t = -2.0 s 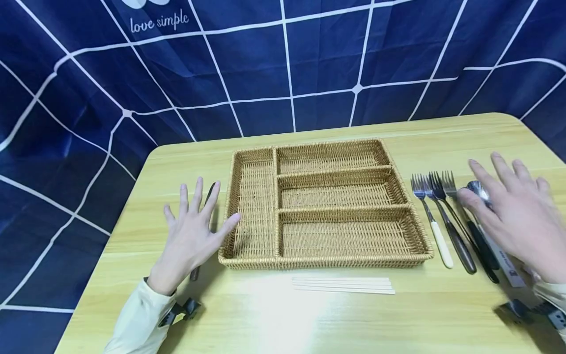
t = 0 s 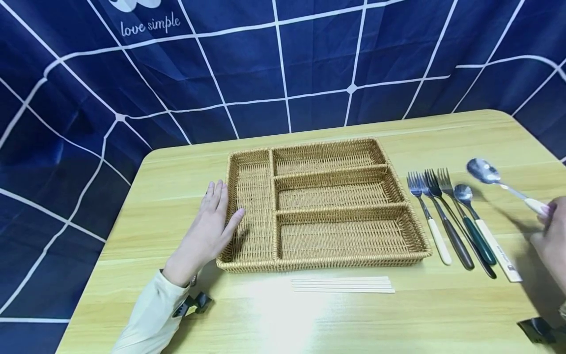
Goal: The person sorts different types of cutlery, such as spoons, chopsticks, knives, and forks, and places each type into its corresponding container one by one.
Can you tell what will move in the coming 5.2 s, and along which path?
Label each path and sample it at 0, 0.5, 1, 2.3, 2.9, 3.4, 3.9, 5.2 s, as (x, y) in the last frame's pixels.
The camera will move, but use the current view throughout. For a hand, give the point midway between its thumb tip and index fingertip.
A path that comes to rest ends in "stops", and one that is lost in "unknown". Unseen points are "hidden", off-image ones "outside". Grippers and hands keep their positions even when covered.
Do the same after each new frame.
spoon with pink and white decorated handle: (520, 195) (470, 179) (415, 182) (359, 163) (350, 152) (336, 153) (323, 154) (326, 166)
right hand: (561, 224) (522, 194) (460, 192) (402, 166) (394, 155) (373, 153) (358, 157) (350, 163)

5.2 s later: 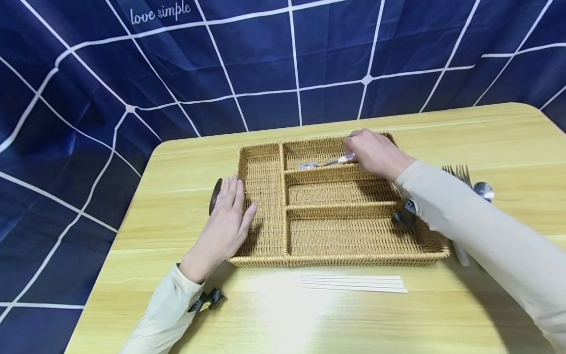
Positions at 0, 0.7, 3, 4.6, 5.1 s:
right hand: (364, 158) (375, 148) (518, 239) unknown

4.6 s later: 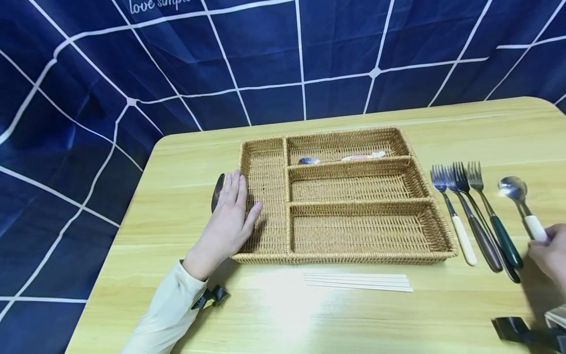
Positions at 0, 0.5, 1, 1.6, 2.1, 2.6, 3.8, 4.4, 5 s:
round spoon with long white handle: hidden hidden (523, 172) (419, 145) (369, 145) (335, 148) (340, 149) (343, 153) (343, 153)

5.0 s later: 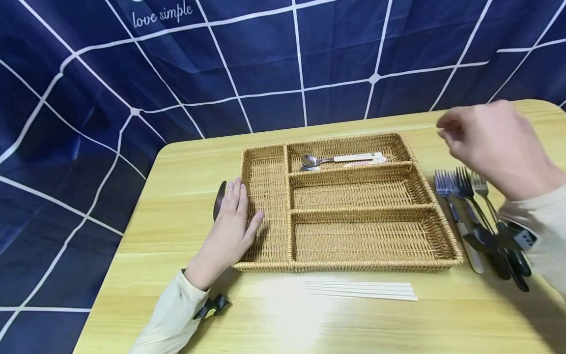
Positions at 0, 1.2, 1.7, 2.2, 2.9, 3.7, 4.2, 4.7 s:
gold fork with green handle: (497, 218) hidden (504, 204) (456, 189) (401, 181) (375, 188) (356, 181) (344, 182)

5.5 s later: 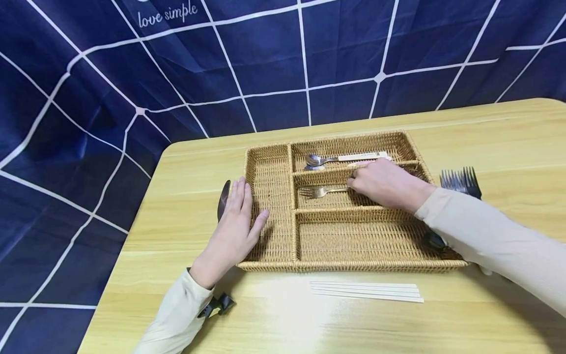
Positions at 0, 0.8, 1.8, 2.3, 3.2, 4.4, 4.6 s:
right hand: (371, 185) (361, 186) (364, 189) (382, 185) (445, 195) unknown

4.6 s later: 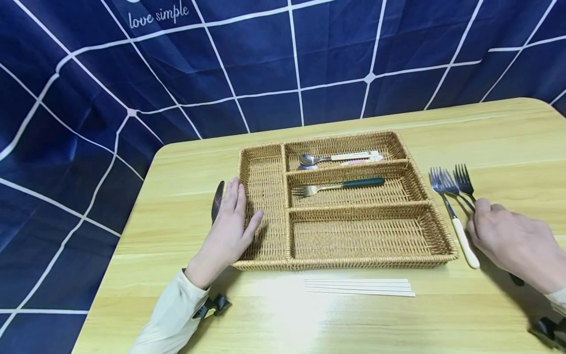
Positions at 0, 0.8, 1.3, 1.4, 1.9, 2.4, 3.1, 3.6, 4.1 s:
silver fork with dark brown handle: hidden (435, 179) (377, 185) (365, 187) (357, 188) (353, 178) (347, 187) (345, 190) (344, 197)

